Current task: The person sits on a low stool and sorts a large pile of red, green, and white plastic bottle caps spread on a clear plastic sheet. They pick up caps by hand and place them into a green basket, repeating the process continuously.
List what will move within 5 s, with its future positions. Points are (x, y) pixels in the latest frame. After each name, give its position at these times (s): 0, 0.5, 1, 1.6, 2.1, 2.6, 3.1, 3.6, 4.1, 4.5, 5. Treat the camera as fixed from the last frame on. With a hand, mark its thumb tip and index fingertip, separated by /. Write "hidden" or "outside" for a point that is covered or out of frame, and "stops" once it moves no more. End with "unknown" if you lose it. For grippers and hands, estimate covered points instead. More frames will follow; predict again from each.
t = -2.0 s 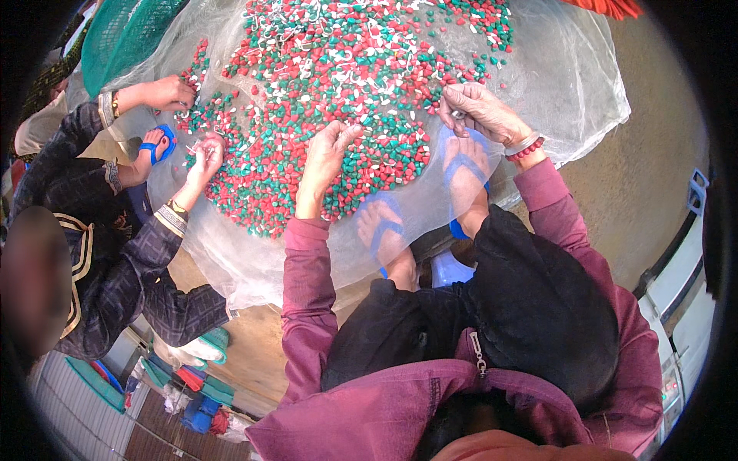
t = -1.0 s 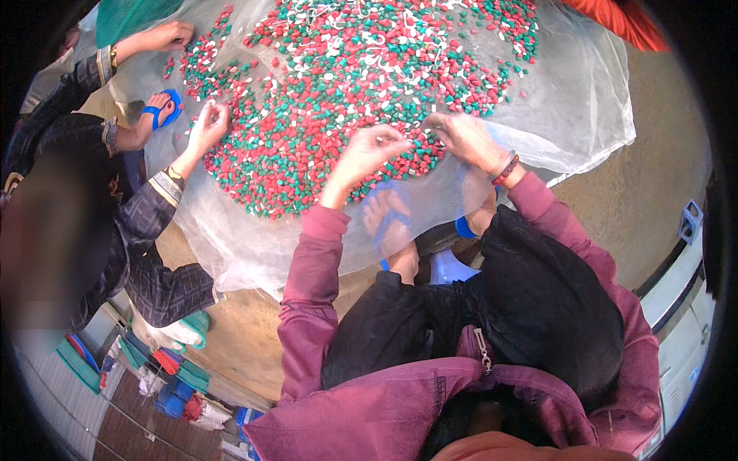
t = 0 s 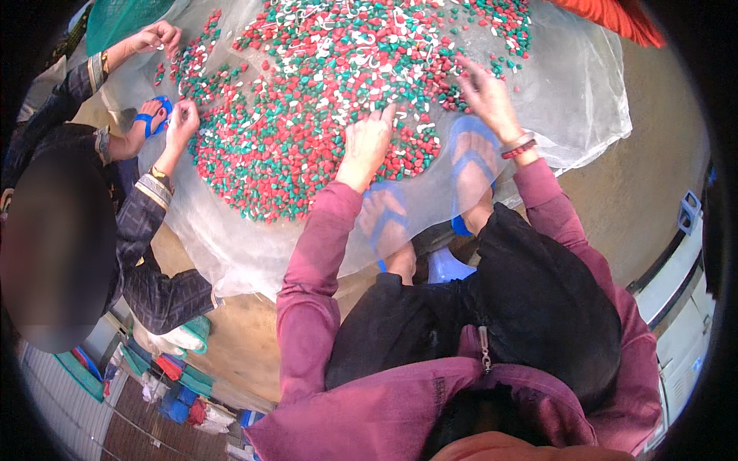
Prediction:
bunch of small white and metal hooks: hidden hidden (317, 122) hidden hidden hidden (380, 158) (375, 153) (377, 147) (378, 143) hidden
left hand: (387, 127)/(393, 107) (384, 120)/(374, 116) (297, 81)/(301, 103) (429, 59)/(426, 57) (353, 125)/(356, 142) (276, 114)/(296, 112) (360, 117)/(390, 113) (380, 121)/(393, 121) (389, 138)/(395, 127) (384, 123)/(400, 118) unknown
right hand: (461, 81)/(458, 59) (428, 119)/(418, 102) (460, 69)/(460, 58) (440, 104)/(434, 83) (454, 95)/(452, 78) (428, 87)/(435, 88) (389, 156)/(359, 155) (404, 142)/(381, 140) (412, 119)/(394, 119) (485, 71)/(472, 67) (489, 71)/(476, 60)

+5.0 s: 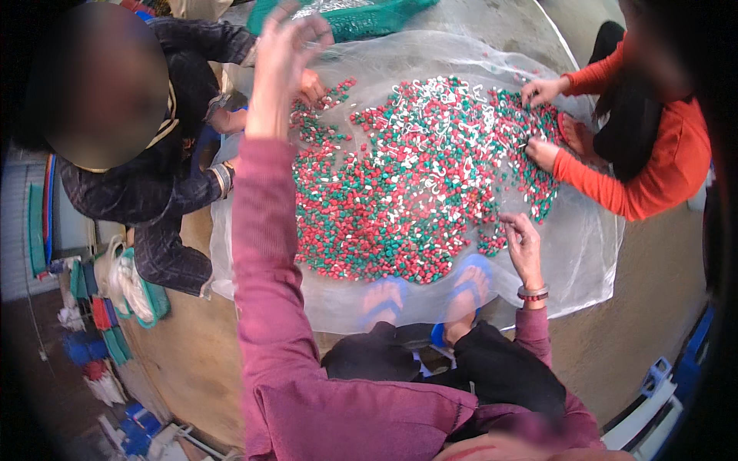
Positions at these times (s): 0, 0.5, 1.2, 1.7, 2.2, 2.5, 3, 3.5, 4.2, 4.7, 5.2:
bunch of small metal hooks and clips: hidden hidden hidden hidden hidden (412, 222) (407, 221) (403, 220) (420, 227) (430, 238) (440, 249)
left hand: (299, 16)/(298, 6) (431, 201)/(444, 184) (417, 204)/(422, 194) (434, 219)/(438, 213) (411, 217)/(414, 204) (414, 211)/(415, 202) (409, 215)/(405, 211) (405, 212)/(403, 202) (416, 218)/(416, 211) (431, 232)/(429, 225) (432, 238)/(437, 229)
right hand: (508, 226)/(503, 216) (472, 204)/(474, 177) (448, 251)/(437, 235) (472, 232)/(475, 208) (454, 224)/(452, 204) (457, 221)/(450, 216) (440, 230)/(442, 223) (445, 229)/(445, 222) (429, 225)/(422, 220) (438, 229)/(433, 224) (440, 233)/(431, 229)

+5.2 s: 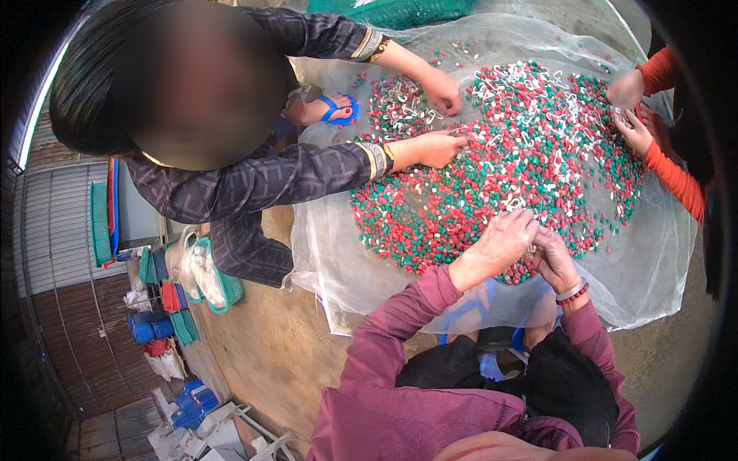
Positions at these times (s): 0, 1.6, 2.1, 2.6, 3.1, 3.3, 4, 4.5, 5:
bunch of small metal hooks and clips: (532, 248) (566, 238) (594, 237) (580, 234) (566, 231) (565, 233) (558, 240) (554, 244) hidden
small bunch of white hooks: hidden hidden hidden hidden hidden (486, 197) (478, 192) (473, 189) hidden
left hand: (525, 237)/(530, 227) (506, 192)/(499, 196) (502, 187)/(493, 187) (496, 208)/(503, 211) (504, 217)/(500, 212) (489, 197)/(492, 193) (514, 216)/(505, 208) (471, 186)/(481, 178) (546, 249)/(554, 229)
right hand: (532, 231)/(523, 227) (562, 237)/(552, 232) (600, 210)/(590, 223) (538, 214)/(544, 219) (564, 216)/(562, 215) (551, 203)/(553, 202) (541, 206)/(540, 190) (545, 226)/(543, 224) (537, 230)/(523, 225)

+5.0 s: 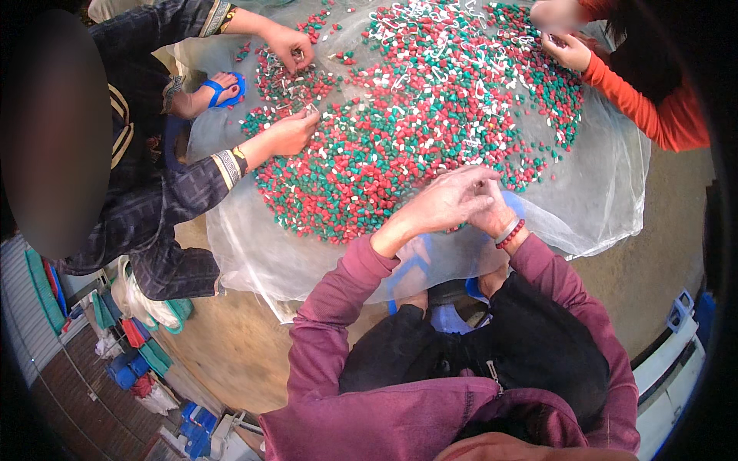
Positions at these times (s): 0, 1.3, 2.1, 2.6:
bunch of small metal hooks and clips: hidden (499, 166) (494, 173) (486, 188)
left hand: (484, 192)/(488, 169) (431, 147)/(434, 128) (402, 164)/(401, 154) (406, 162)/(416, 160)
right hand: (469, 171)/(451, 168) (486, 142)/(469, 134) (494, 164)/(484, 159) (479, 162)/(475, 180)

